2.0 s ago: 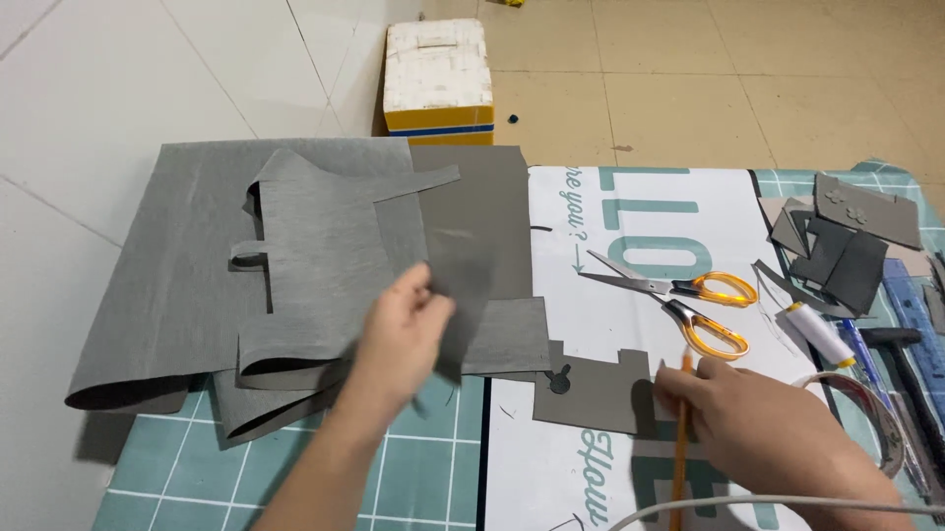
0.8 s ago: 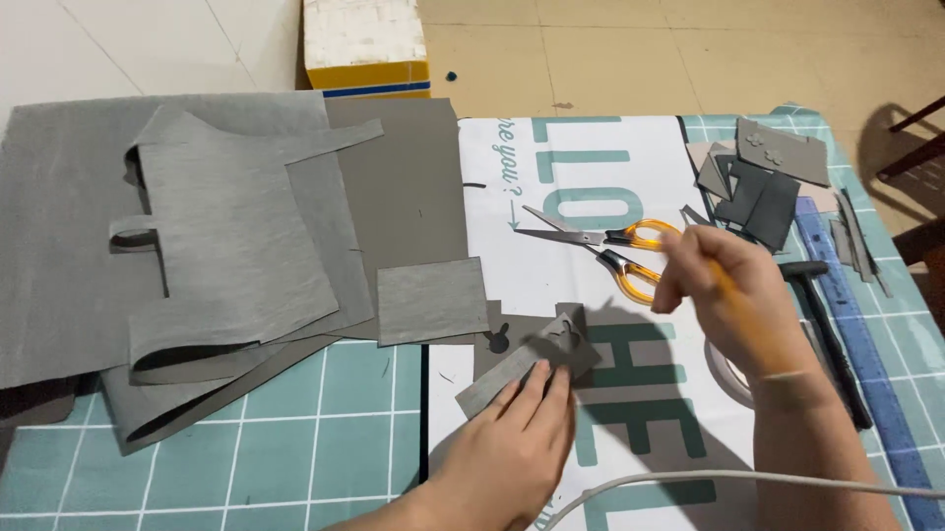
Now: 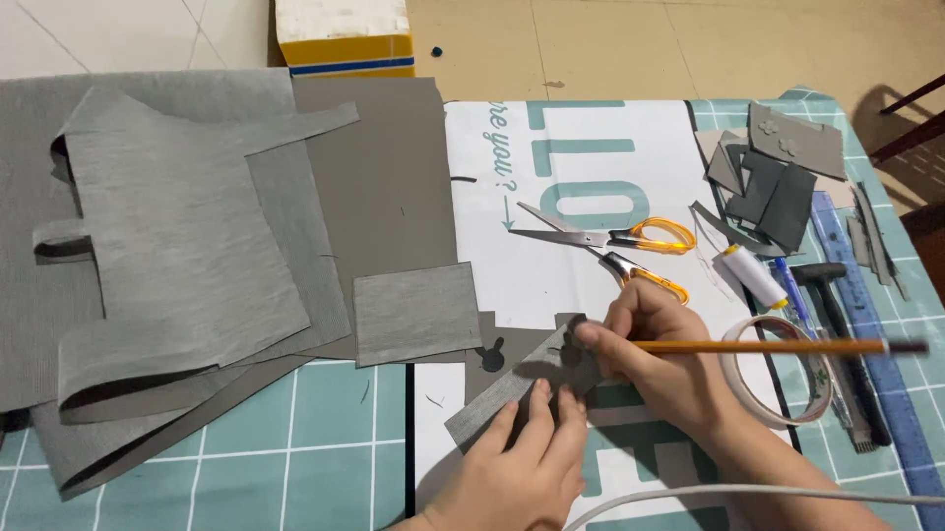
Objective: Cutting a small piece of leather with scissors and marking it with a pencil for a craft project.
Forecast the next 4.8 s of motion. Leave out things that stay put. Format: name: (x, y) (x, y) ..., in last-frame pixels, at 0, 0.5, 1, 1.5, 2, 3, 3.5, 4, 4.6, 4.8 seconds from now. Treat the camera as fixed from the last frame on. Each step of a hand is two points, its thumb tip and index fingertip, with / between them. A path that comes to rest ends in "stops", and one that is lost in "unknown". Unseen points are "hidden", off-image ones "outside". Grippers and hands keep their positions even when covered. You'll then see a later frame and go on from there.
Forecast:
orange pencil: (760, 347) (717, 411) (755, 336) (768, 341) (788, 344) (725, 367) (741, 350) (736, 351) (738, 346) (735, 362)
light gray leather strip with cutout: (517, 395) (517, 394) (519, 394) (520, 397) (537, 405) (526, 398) (512, 402) stops
left hand: (578, 470)/(583, 412) (566, 448)/(581, 406) (572, 461)/(580, 410) (577, 468)/(578, 434) (539, 450)/(507, 388) (550, 461)/(570, 410) (573, 484)/(577, 422) stops
right hand: (585, 335)/(617, 340) (590, 347)/(608, 331) (604, 318)/(642, 358) (619, 308)/(648, 335) (628, 304)/(657, 331) (594, 332)/(622, 327) (585, 352)/(620, 385) (581, 360)/(618, 392) (583, 356)/(623, 388) (570, 352)/(608, 364)

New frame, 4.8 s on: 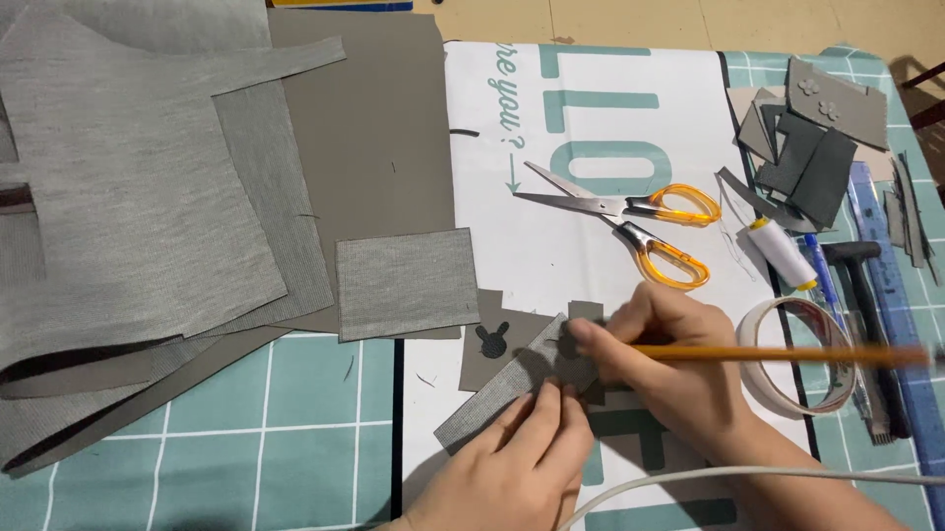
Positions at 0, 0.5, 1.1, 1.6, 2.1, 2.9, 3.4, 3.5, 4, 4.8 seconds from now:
orange pencil: (768, 354) (763, 337) (760, 337) (761, 352) (763, 344) (763, 353) (786, 307) (792, 312) (808, 316) (776, 347)
light gray leather strip with cutout: (512, 383) (511, 384) (510, 385) (512, 386) (514, 387) (513, 387) (531, 388) (529, 395) (537, 417) (540, 396)
left hand: (577, 468)/(579, 408) (577, 468)/(577, 410) (581, 473)/(580, 412) (586, 473)/(583, 413) (584, 471)/(583, 412) (586, 471)/(581, 413) (534, 429)/(498, 378) (535, 430)/(497, 376) (532, 409)/(507, 422) (547, 449)/(550, 416)
right hand: (580, 335)/(622, 349) (592, 330)/(623, 375) (591, 326)/(626, 375) (588, 329)/(618, 374) (588, 334)/(624, 376) (589, 332)/(620, 373) (652, 279)/(680, 319) (654, 284)/(680, 323) (648, 283)/(672, 323) (601, 317)/(626, 327)

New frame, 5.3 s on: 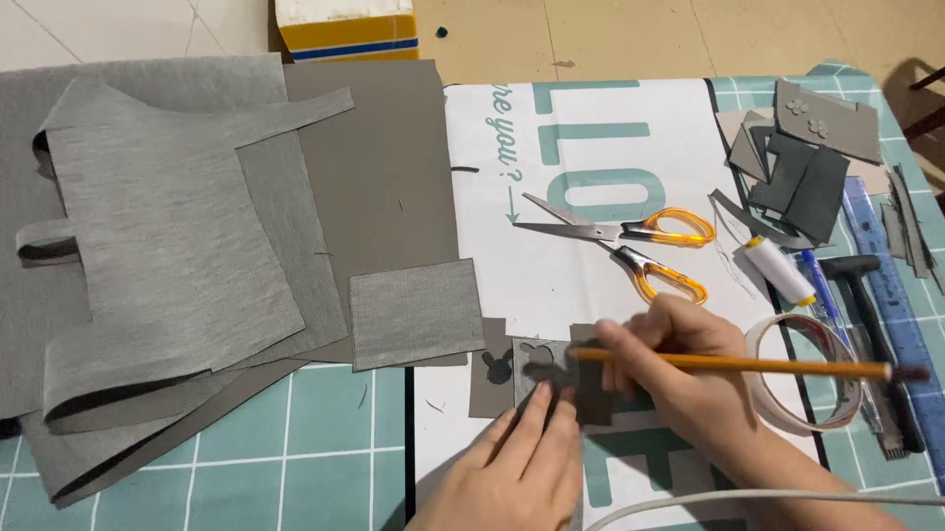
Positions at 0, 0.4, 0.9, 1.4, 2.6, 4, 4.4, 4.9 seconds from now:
orange pencil: (750, 364) (741, 365) (735, 362) (734, 359) (733, 374) (739, 381) stops
left hand: (557, 474)/(578, 434) (575, 479)/(571, 423) (581, 478)/(572, 439) (585, 481)/(572, 451) (585, 484)/(571, 453) stops
right hand: (603, 337)/(640, 360) (600, 350)/(643, 384) (597, 351)/(636, 388) (595, 346)/(633, 384) (595, 344)/(638, 382) (606, 334)/(650, 367) (611, 332)/(648, 366) (615, 350)/(659, 382)

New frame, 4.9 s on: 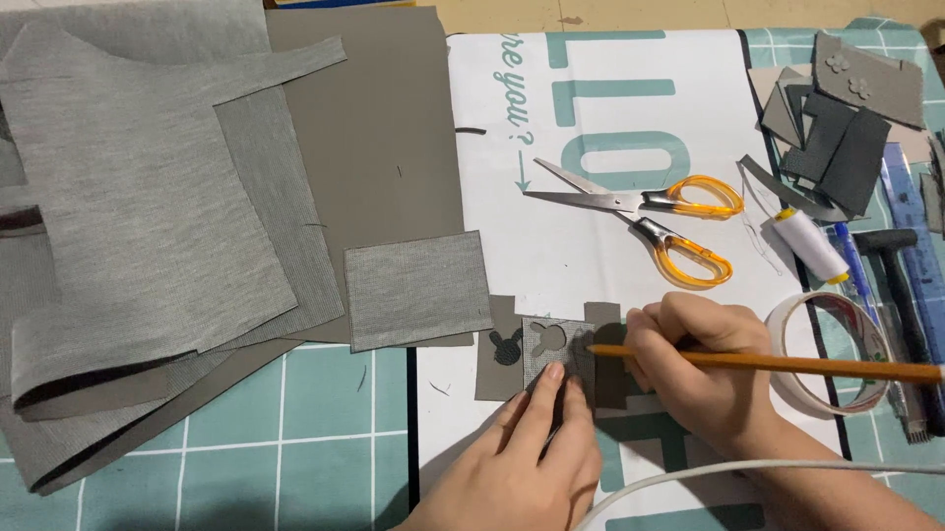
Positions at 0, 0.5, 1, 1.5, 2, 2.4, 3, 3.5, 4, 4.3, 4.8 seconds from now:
orange pencil: (775, 363) (775, 363) (775, 367) (769, 367) (768, 365) (769, 367) (772, 360) (750, 357) (760, 382) (758, 388) (751, 400)
right hand: (633, 328)/(682, 363) (632, 331)/(677, 367) (631, 337)/(671, 376) (627, 331)/(672, 375) (620, 334)/(660, 377) (621, 320)/(670, 351) (630, 330)/(677, 365) (614, 314)/(626, 310) (607, 339)/(637, 386) (605, 339)/(637, 385) (594, 357)/(626, 399)

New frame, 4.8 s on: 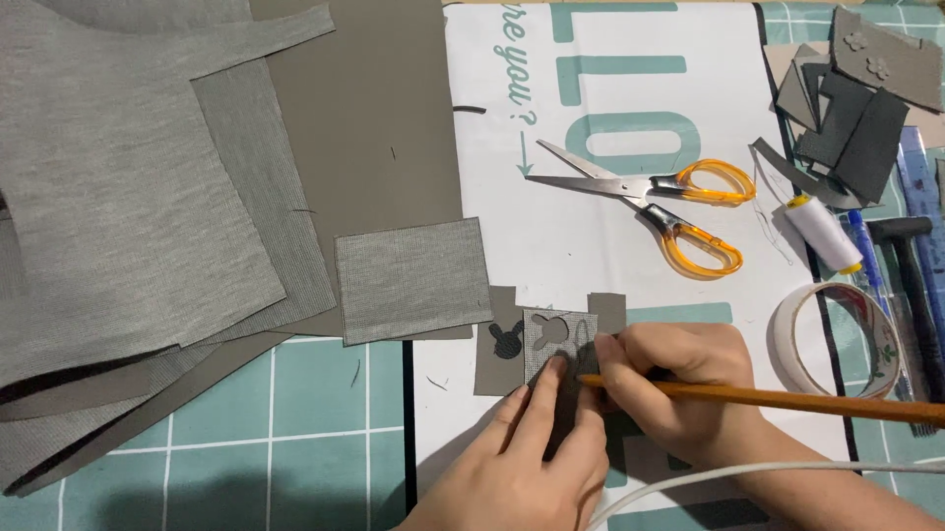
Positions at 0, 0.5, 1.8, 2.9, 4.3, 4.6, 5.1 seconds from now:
orange pencil: (771, 400) (773, 397) (775, 381) (780, 367) (858, 300) (891, 313) (883, 323)
light gray leather strip with cutout: (558, 385) (558, 386) (560, 386) (558, 387) (557, 427) (557, 429) (560, 451)
small black bunny cutout: (506, 342) (506, 342) (506, 342) (506, 342) hidden hidden (566, 369)
left hand: (608, 475)/(599, 418) (602, 473)/(594, 418) (607, 473)/(590, 426) (602, 473)/(588, 427) (564, 393)/(542, 308) (569, 393)/(552, 324) (563, 380)/(558, 348)
right hand: (604, 349)/(636, 394) (613, 346)/(637, 390) (616, 338)/(649, 383) (617, 333)/(654, 381) (712, 267)/(749, 303) (703, 269)/(742, 315) (689, 280)/(721, 325)

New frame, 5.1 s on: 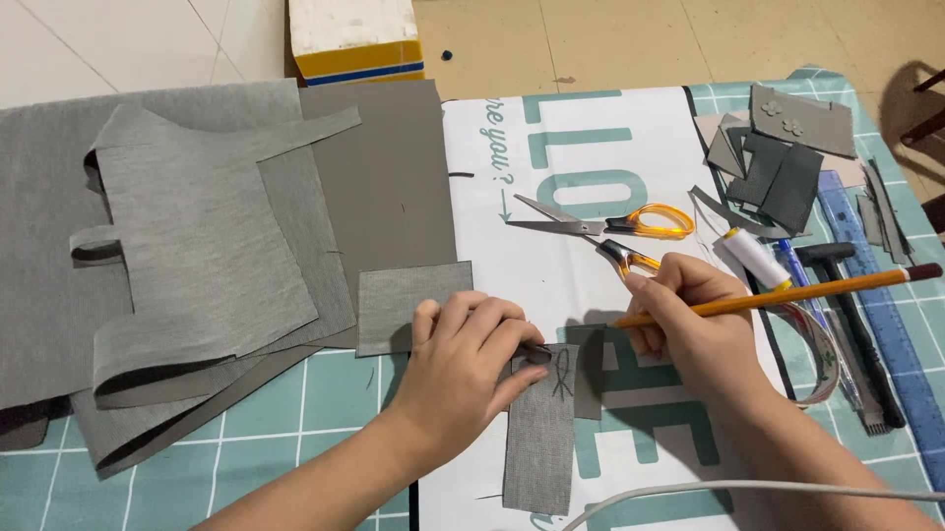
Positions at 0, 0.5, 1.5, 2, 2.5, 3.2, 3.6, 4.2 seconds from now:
orange pencil: (777, 298) (773, 301) (715, 366) (711, 340) (708, 342) (709, 343) (712, 344) (719, 341)
light gray leather strip with cutout: (540, 428) (542, 423) (537, 414) stops
left hand: (540, 369)/(534, 342) (534, 352)/(537, 343) (556, 408)/(540, 379) (544, 389)/(537, 385) (544, 390)/(537, 389) (542, 391)/(531, 394) (539, 391)/(527, 397) (544, 394)/(540, 392)
right hand: (632, 281)/(662, 314) (627, 285)/(659, 318) (576, 339)/(598, 333) (587, 329)/(614, 364) (584, 313)/(611, 352) (588, 327)/(611, 361) (586, 336)/(607, 369) (589, 311)/(609, 344)

